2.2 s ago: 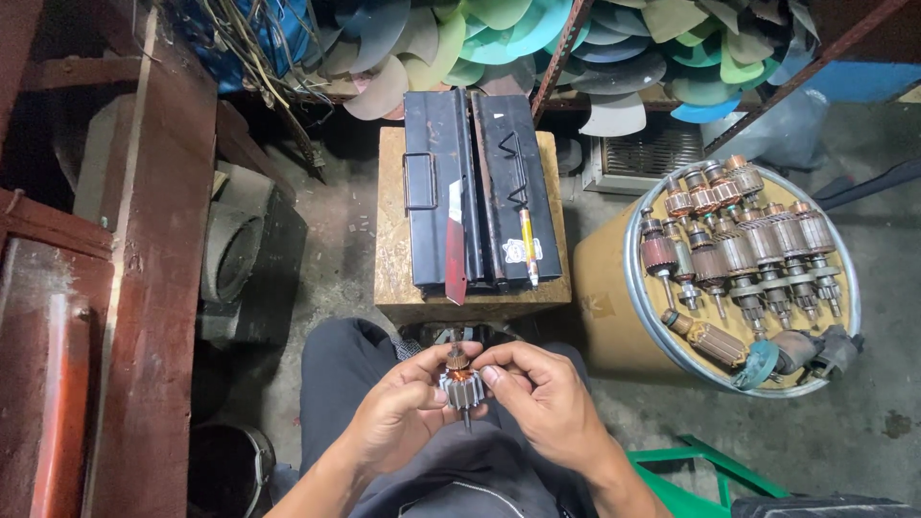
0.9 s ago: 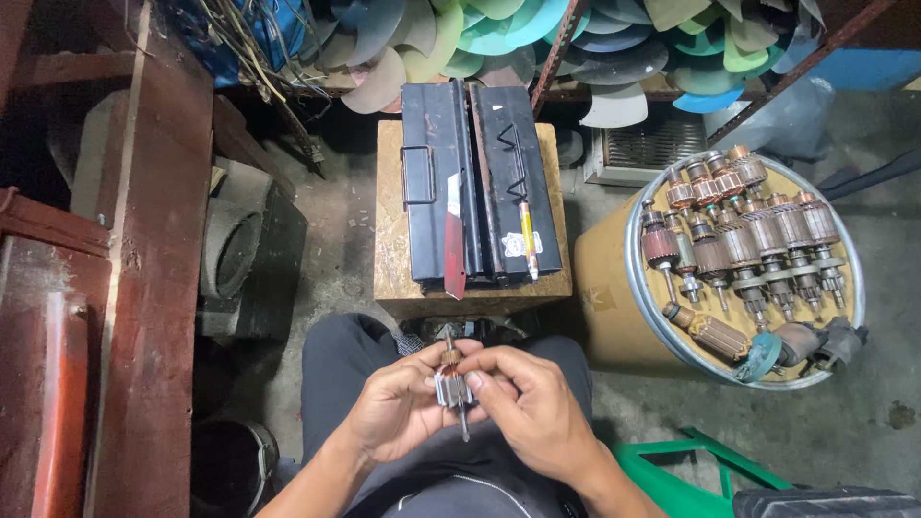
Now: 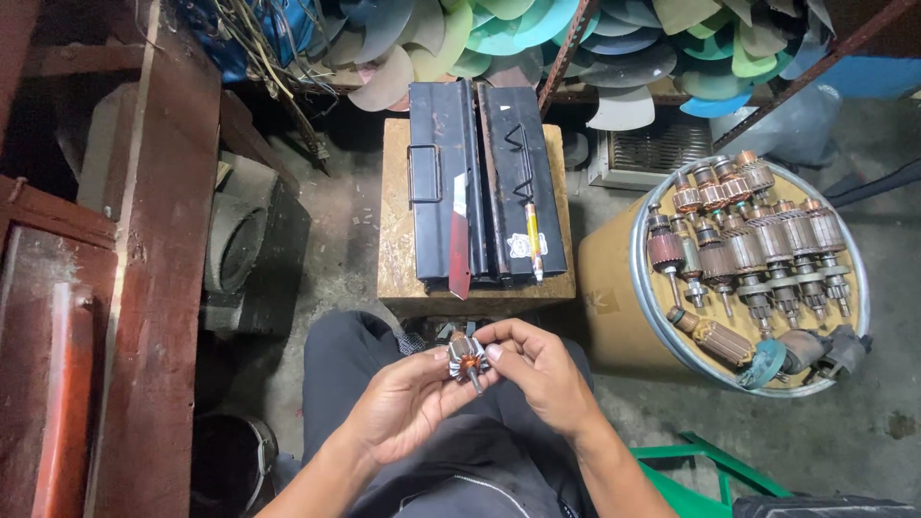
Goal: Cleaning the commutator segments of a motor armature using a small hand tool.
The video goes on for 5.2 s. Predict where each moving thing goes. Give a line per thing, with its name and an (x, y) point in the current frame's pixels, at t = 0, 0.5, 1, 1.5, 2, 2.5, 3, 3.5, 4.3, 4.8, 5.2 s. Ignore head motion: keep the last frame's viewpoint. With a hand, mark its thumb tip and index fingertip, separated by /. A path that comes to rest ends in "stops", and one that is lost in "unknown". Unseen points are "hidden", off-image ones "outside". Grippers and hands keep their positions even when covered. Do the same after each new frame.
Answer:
small motor armature with copper windings: (466, 357) (472, 360) (474, 359) (477, 358) (480, 361) (467, 382) (469, 389) (467, 379) (453, 377) (463, 378) (462, 374)
left hand: (442, 356)/(475, 352) (456, 363)/(473, 356) (461, 347)/(469, 353) (464, 343)/(464, 353) (471, 359)/(473, 351) (447, 385)/(478, 349) (448, 391)/(484, 352) (462, 384)/(474, 353) (446, 366)/(456, 347) (446, 375)/(468, 352) (445, 367)/(466, 346)
right hand: (494, 353)/(475, 341) (487, 372)/(479, 347) (492, 359)/(484, 349) (494, 353)/(482, 348) (494, 382)/(483, 349) (506, 382)/(490, 360) (499, 381)/(486, 370) (502, 374)/(492, 365) (487, 377)/(478, 366) (487, 358)/(479, 343) (495, 360)/(489, 348)

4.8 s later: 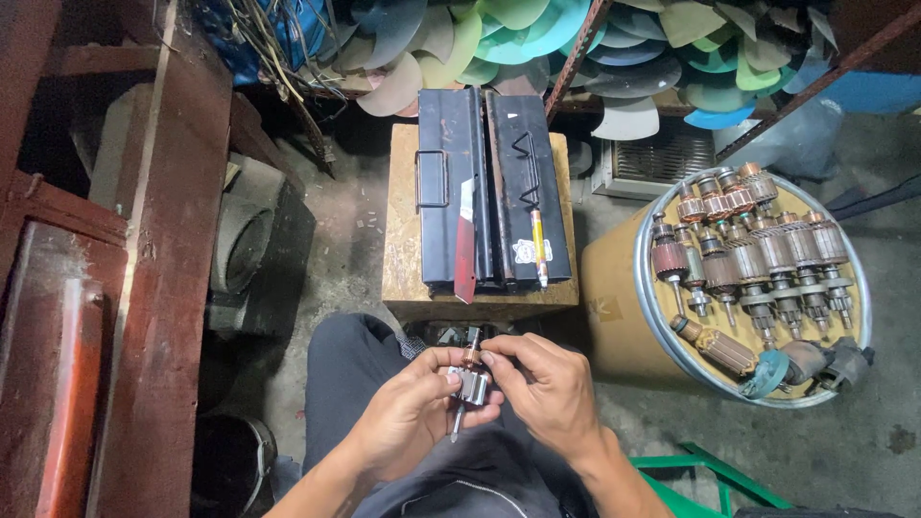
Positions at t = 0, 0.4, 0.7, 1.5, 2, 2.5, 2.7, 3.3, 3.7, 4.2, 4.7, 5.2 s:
small motor armature with copper windings: (469, 383) (468, 378) (468, 378) (454, 379) (454, 376) (443, 382) (444, 385) (433, 383) (409, 388) (397, 388) (393, 372) (427, 388)
red-handled utility knife: (465, 242) (465, 242) (465, 242) (465, 242) (465, 242) (465, 242) (465, 242) (465, 242) (461, 245) (464, 233) (534, 264) (501, 438)
left hand: (452, 379)/(474, 356) (451, 371)/(472, 350) (451, 372)/(471, 350) (477, 395)/(465, 347) (464, 385)/(464, 356) (472, 396)/(467, 360) (454, 383)/(463, 371) (450, 370)/(452, 370) (424, 370)/(426, 371) (411, 370)/(415, 371) (417, 369)/(423, 368) (455, 388)/(457, 385)
right hand: (493, 363)/(486, 348) (501, 365)/(495, 353) (501, 369)/(495, 358) (503, 371)/(497, 360) (511, 367)/(503, 355) (512, 366)/(506, 355) (514, 363)/(507, 352) (512, 358)/(500, 348) (461, 262)/(477, 247) (457, 243)/(480, 225) (536, 291)/(527, 237) (499, 406)/(466, 389)

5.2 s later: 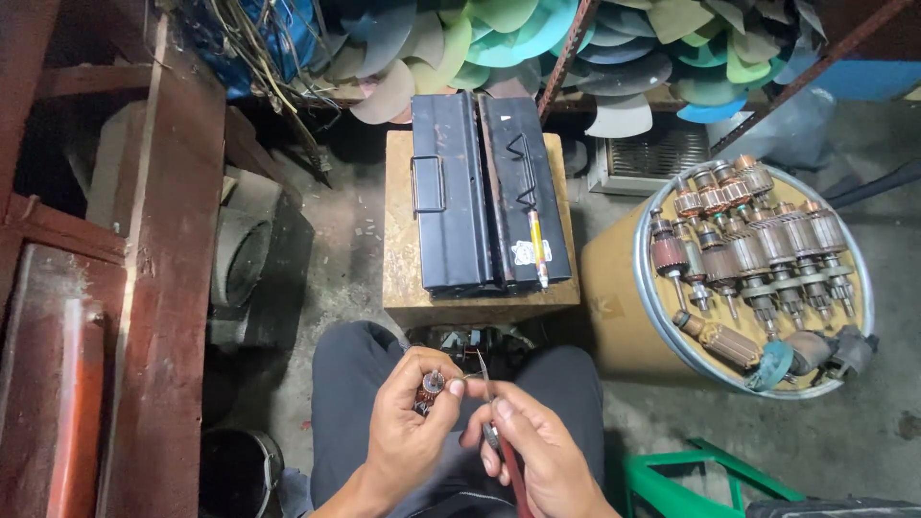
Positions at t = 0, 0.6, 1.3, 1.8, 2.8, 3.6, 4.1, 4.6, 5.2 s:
red-handled utility knife: (504, 439) (497, 442) (501, 440) (511, 437) (504, 446) (506, 447) (518, 444) (524, 437) (516, 444)
right hand: (502, 406)/(468, 390) (492, 399)/(469, 380) (494, 402)/(472, 386) (506, 398)/(472, 384) (491, 409)/(473, 385) (494, 412)/(476, 391) (507, 406)/(480, 384) (515, 403)/(495, 382) (503, 409)/(479, 389)

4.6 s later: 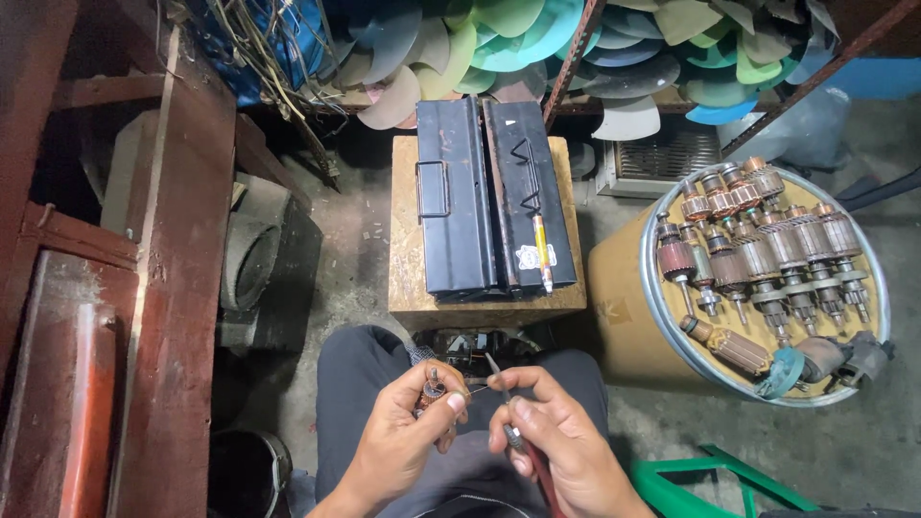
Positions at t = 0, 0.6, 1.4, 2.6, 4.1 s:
small motor armature with copper windings: (432, 397) (435, 398) (444, 419) (445, 421) (434, 415)
red-handled utility knife: (524, 439) (514, 446) (514, 443) (522, 447) (492, 439)
left hand: (456, 401)/(458, 397) (460, 401)/(462, 397) (461, 424)/(471, 397) (460, 424)/(468, 398) (450, 398)/(457, 397)
right hand: (517, 406)/(497, 384) (504, 411)/(481, 391) (510, 410)/(477, 397) (519, 412)/(485, 396) (486, 437)/(469, 389)

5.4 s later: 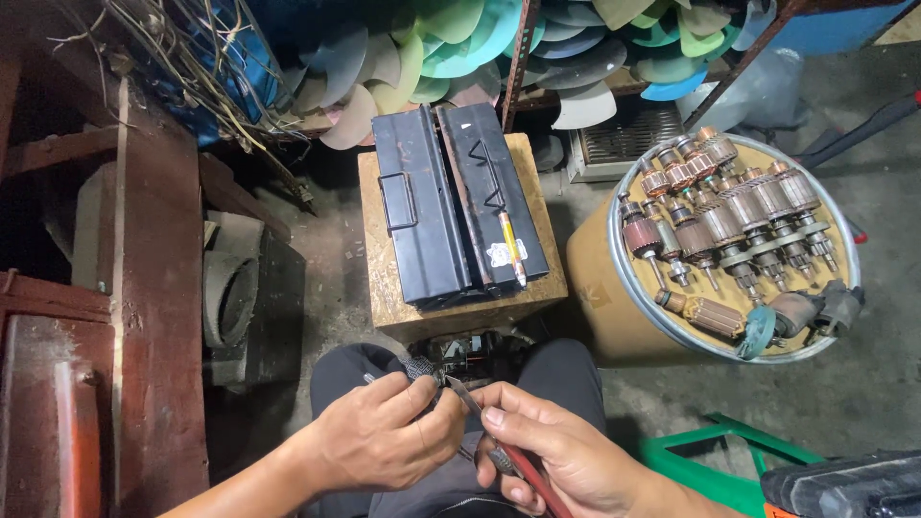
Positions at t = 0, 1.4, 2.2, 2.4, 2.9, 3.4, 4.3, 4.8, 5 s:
small motor armature with copper windings: (420, 417) (419, 414) (408, 399) (404, 405) (415, 419) (421, 426) (424, 426) (419, 426) (417, 424)
red-handled utility knife: (508, 450) (505, 450) (491, 459) (485, 445) (477, 445) (484, 446) (485, 448) (509, 451) (511, 450)
left hand: (452, 422)/(462, 410) (450, 420)/(453, 411) (438, 393)/(437, 378) (434, 397)/(431, 386) (443, 413)/(442, 403) (451, 419)/(446, 408) stops
right hand: (492, 409)/(466, 413) (493, 412)/(465, 410) (491, 431)/(474, 452) (484, 407)/(469, 392) (467, 402)/(450, 381) (471, 403)/(457, 386) (471, 407)/(459, 396) (489, 399)/(476, 388) (493, 396)/(480, 385)

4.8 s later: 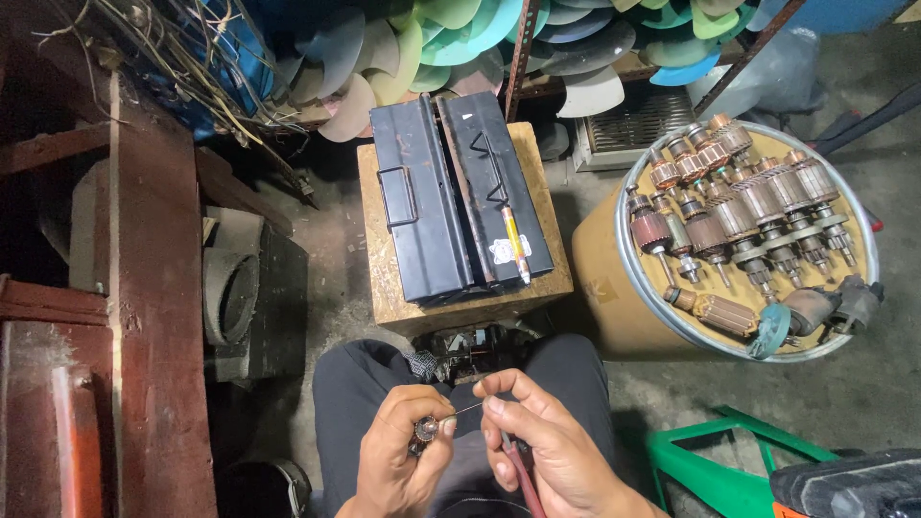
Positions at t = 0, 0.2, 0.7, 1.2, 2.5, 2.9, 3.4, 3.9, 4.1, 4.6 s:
small motor armature with copper windings: (423, 433) (420, 431) (434, 438) (438, 443) (428, 421) (428, 425) (421, 421) (394, 421) (388, 425) (389, 430)
red-handled utility knife: (515, 458) (517, 457) (497, 457) (527, 452) (476, 429) (481, 428) (510, 442) (495, 324) (451, 290) (437, 264)
left hand: (450, 430)/(449, 416) (449, 427)/(448, 413) (457, 435)/(458, 417) (457, 439)/(454, 414) (442, 397)/(447, 401) (443, 399)/(448, 403) (434, 393)/(440, 400) (403, 392)/(408, 392) (399, 395)/(407, 400) (400, 400)/(405, 404)
right hand: (494, 404)/(482, 392) (498, 401)/(485, 389) (481, 412)/(468, 403) (508, 401)/(493, 398) (474, 429)/(462, 388) (482, 427)/(470, 398) (503, 414)/(485, 386) (463, 265)/(463, 254) (421, 230)/(432, 230) (431, 220)/(444, 221)

